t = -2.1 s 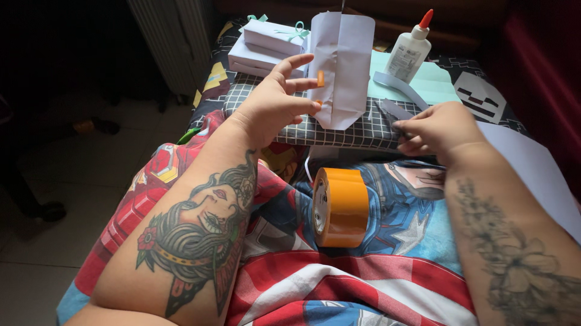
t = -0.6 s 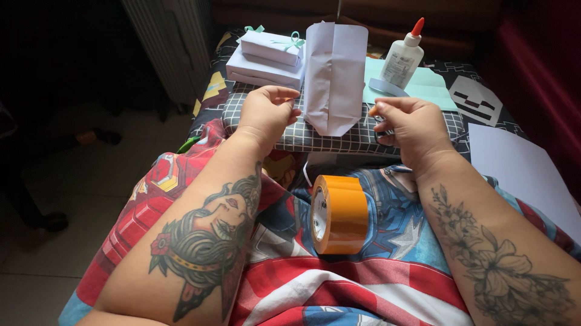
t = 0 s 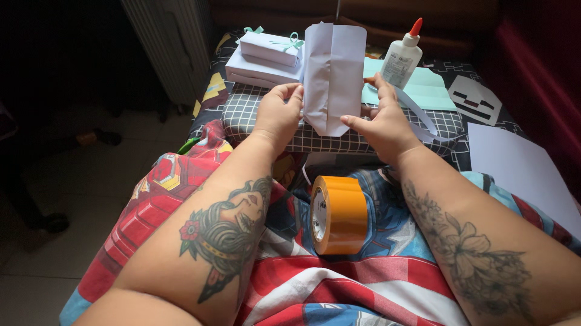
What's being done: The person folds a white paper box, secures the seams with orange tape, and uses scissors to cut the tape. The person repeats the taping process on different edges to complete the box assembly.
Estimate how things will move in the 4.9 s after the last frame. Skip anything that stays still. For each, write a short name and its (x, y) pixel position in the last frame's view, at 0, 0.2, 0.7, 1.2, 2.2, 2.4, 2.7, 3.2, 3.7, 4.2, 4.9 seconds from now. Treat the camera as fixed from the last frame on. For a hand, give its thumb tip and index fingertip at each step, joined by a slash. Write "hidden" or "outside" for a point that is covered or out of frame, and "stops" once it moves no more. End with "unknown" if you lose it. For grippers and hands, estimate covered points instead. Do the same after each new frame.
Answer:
white paper box being folded: (333, 80) (333, 80) (352, 75) (342, 82) (351, 82) (352, 86) (355, 87) (356, 86) (358, 86) (369, 76) (373, 73)
small piece of orange tape: (369, 81) (373, 71) (407, 47) (417, 40) (422, 62) (418, 66) hidden hidden hidden hidden hidden
left hand: (303, 91)/(302, 88) (307, 101)/(306, 76) (327, 108)/(326, 46) (330, 91)/(303, 37) (343, 97)/(302, 20) (345, 98)/(304, 16) (345, 96)/(300, 13) (344, 97)/(301, 11) (344, 101)/(303, 15) (352, 96)/(299, 8) (353, 88)/(296, 3)
right hand: (344, 120)/(372, 74) (346, 129)/(381, 63) (355, 117)/(423, 51) (352, 106)/(432, 52) (431, 66)/(431, 53) (433, 70)/(428, 67) (421, 75)/(448, 58) (407, 89)/(443, 55) (413, 86)/(443, 37) (427, 77)/(429, 56) (428, 65)/(441, 37)

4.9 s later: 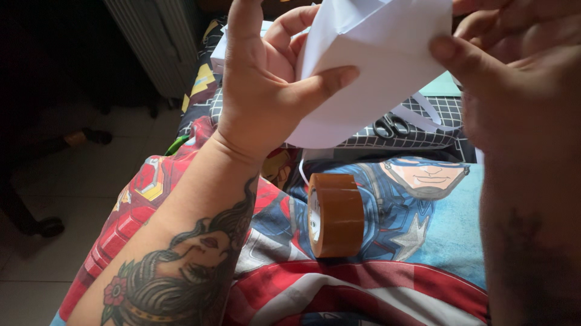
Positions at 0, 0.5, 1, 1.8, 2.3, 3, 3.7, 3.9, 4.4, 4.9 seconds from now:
white paper box being folded: (374, 62) (367, 72) (366, 74) (374, 65) (371, 68) (361, 84) (355, 90) (353, 90) (350, 93) (348, 93)
small piece of orange tape: hidden (292, 5) (292, 8) hidden hidden hidden (321, 62) (327, 61) (325, 67) (319, 73)
left hand: (350, 80)/outside (355, 81)/outside (352, 87)/outside (346, 70)/(334, 18) (355, 74)/(342, 45) (334, 71)/(347, 56) (321, 72)/(327, 56) (315, 76)/(322, 71) (320, 76)/(319, 61) (319, 79)/(323, 66)
right hand: (441, 49)/(457, 15) (431, 45)/(381, 54) (434, 43)/(373, 38) (379, 97)/(394, 59) (363, 103)/(381, 66) (362, 115)/(375, 76) (361, 118)/(375, 77) (358, 121)/(370, 75) (356, 122)/(367, 75) (355, 124)/(365, 75)

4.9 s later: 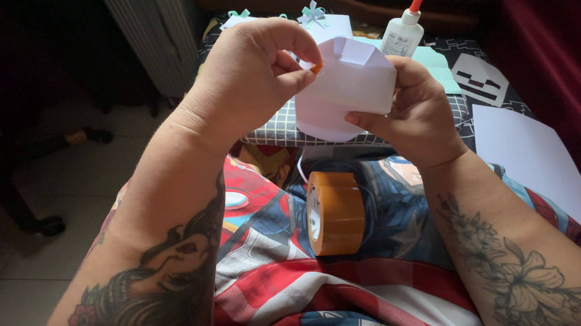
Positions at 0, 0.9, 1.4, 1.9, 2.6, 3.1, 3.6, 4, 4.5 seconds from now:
left hand: (316, 75)/(320, 62) (324, 82)/(311, 70) (326, 72)/(316, 62) (329, 63)/(325, 55) (336, 70)/(322, 58) (341, 68)/(329, 56) (335, 65)/(334, 33) (328, 70)/(319, 33) (328, 66)/(320, 70)
right hand: (353, 119)/(362, 70) (349, 122)/(359, 73) (349, 120)/(363, 69) (350, 117)/(363, 68) (350, 117)/(364, 67) (352, 116)/(365, 65) (350, 119)/(362, 66) (349, 119)/(363, 66) (367, 118)/(383, 72)

